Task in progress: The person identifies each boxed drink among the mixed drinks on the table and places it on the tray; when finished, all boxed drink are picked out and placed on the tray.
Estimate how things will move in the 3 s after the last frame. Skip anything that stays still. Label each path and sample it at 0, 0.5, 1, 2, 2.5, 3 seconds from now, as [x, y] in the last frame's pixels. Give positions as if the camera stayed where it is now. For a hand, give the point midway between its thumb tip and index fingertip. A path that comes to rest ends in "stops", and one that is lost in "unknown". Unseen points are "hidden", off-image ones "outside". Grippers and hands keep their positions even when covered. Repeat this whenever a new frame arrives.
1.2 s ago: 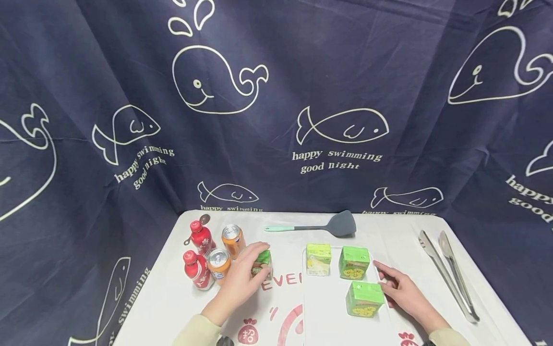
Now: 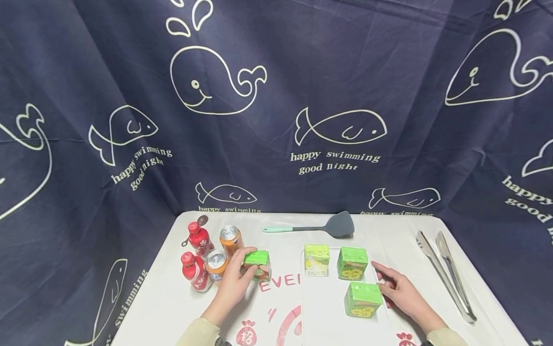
green juice box: [257, 265] [257, 265] [256, 267] [272, 277] [289, 288] [307, 294]
left hand: [261, 259] [260, 259] [259, 261] [273, 270] [290, 280] [309, 288]

